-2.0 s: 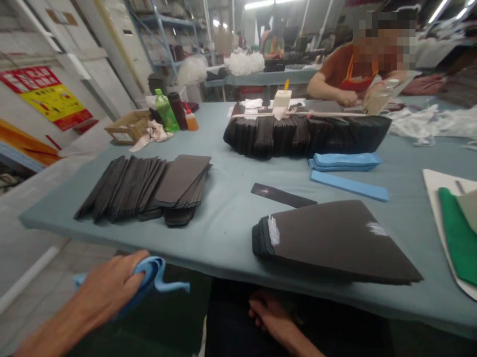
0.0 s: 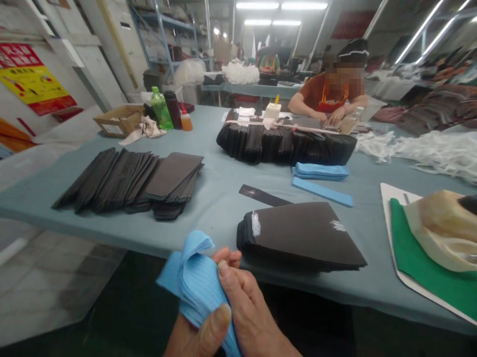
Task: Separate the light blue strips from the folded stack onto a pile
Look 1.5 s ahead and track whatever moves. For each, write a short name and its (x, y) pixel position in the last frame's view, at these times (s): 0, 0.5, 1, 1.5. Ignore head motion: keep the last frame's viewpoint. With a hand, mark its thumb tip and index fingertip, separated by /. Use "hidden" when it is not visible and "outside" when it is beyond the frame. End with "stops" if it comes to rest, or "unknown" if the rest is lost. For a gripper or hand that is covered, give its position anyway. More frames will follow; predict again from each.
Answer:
folded stack of light blue strips: (198, 286) (188, 277) (181, 273) (181, 275)
left hand: (206, 292)/(215, 266) (206, 260)/(208, 260) (199, 251)/(196, 256) (200, 252)/(195, 266)
right hand: (222, 260)/(224, 304) (196, 265)/(205, 281) (197, 264)/(207, 279) (189, 282)/(205, 284)

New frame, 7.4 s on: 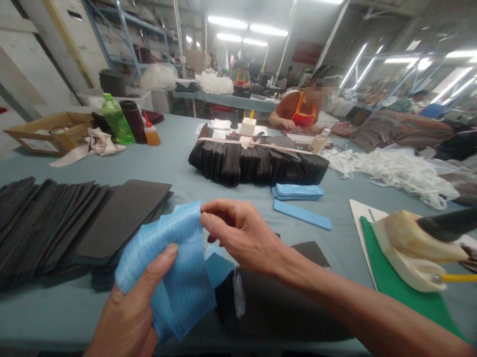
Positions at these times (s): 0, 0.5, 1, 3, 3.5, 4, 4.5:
folded stack of light blue strips: (170, 268) hidden hidden hidden (162, 287) (155, 285) (155, 285)
light blue strip: (218, 269) (218, 269) (204, 268) (209, 207) stops
light blue strip: hidden hidden hidden (186, 264) (189, 262) (185, 260) (198, 220)
right hand: (200, 217)/(195, 225) (212, 253)/(199, 233) (213, 259)/(216, 259) (192, 246)/(189, 258) (196, 246)/(194, 260) (195, 240)/(194, 251) (203, 203)/(211, 212)

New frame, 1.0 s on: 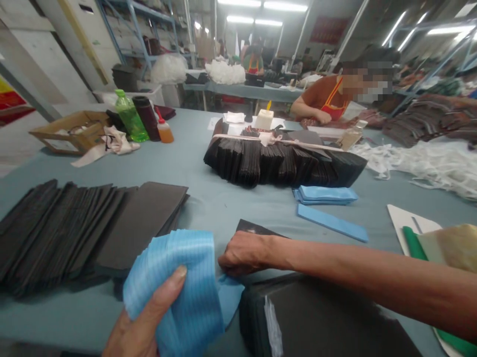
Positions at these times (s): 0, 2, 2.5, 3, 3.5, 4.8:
folded stack of light blue strips: hidden hidden (187, 321) (180, 323) (180, 322) (190, 297)
light blue strip: (230, 293) (234, 221) (234, 221) (234, 221) (234, 221) hidden
light blue strip: hidden (215, 296) (217, 292) (211, 288) (224, 239) (232, 224)
right hand: (235, 271)/(239, 275) (220, 273)/(219, 292) (224, 273)/(224, 294) (223, 266)/(221, 278) (232, 223)/(240, 232) (227, 259)/(229, 262)

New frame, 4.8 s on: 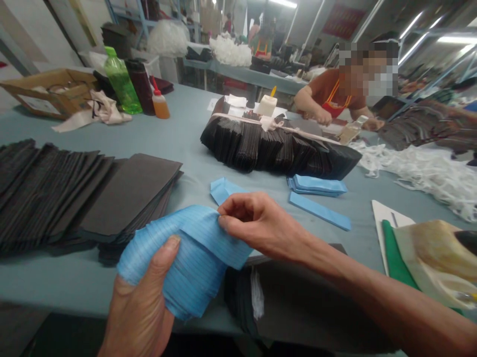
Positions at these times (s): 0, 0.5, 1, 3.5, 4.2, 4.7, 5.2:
folded stack of light blue strips: (177, 258) (170, 263) (179, 264) hidden hidden (179, 283) (185, 277)
light blue strip: (216, 236) (255, 176) (236, 188) stops
light blue strip: hidden hidden hidden hidden hidden (211, 284) (216, 274)
left hand: (187, 225)/(178, 220) (179, 231)/(166, 227) (197, 236)/(184, 223) unknown
right hand: (218, 226)/(220, 229) (250, 163)/(254, 171) (208, 241)/(209, 249) unknown

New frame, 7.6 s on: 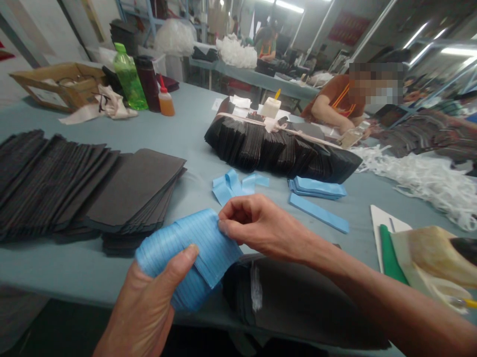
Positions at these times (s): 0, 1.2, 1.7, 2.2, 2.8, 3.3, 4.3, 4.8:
light blue strip: (216, 245) (214, 242) (217, 243) (235, 192) (256, 181) (256, 181) hidden hidden
light blue strip: hidden hidden hidden hidden (203, 225) (199, 229) (258, 191) (258, 191)
left hand: (207, 244)/(198, 222) (208, 241)/(199, 219) (205, 247)/(199, 228) (203, 253)/(188, 229) (207, 243)/(201, 238) (195, 245)/(191, 238) unknown
right hand: (219, 230)/(224, 235) (203, 236)/(213, 231) (221, 232)/(225, 244) (255, 184)/(248, 189) (238, 185)/(240, 210) (223, 219)/(223, 215) (266, 185)/(261, 183) (223, 249)/(229, 256)

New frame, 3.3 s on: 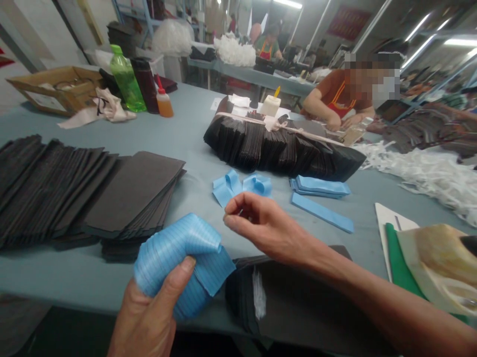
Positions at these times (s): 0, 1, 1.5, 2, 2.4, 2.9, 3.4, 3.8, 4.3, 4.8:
folded stack of light blue strips: (183, 263) (184, 266) (184, 267) (185, 274) (185, 276) (189, 277) (189, 277) (190, 284) (177, 279) (172, 274)
light blue strip: (199, 233) (259, 193) stops
right hand: (223, 223)/(224, 218) (267, 186)/(262, 184) (224, 255)/(230, 263) (228, 258)/(234, 269) (211, 259)/(218, 252) (227, 257)/(235, 268) (227, 256)/(244, 268) (224, 254)/(238, 267) (211, 262)/(206, 233) (197, 281)/(207, 266)

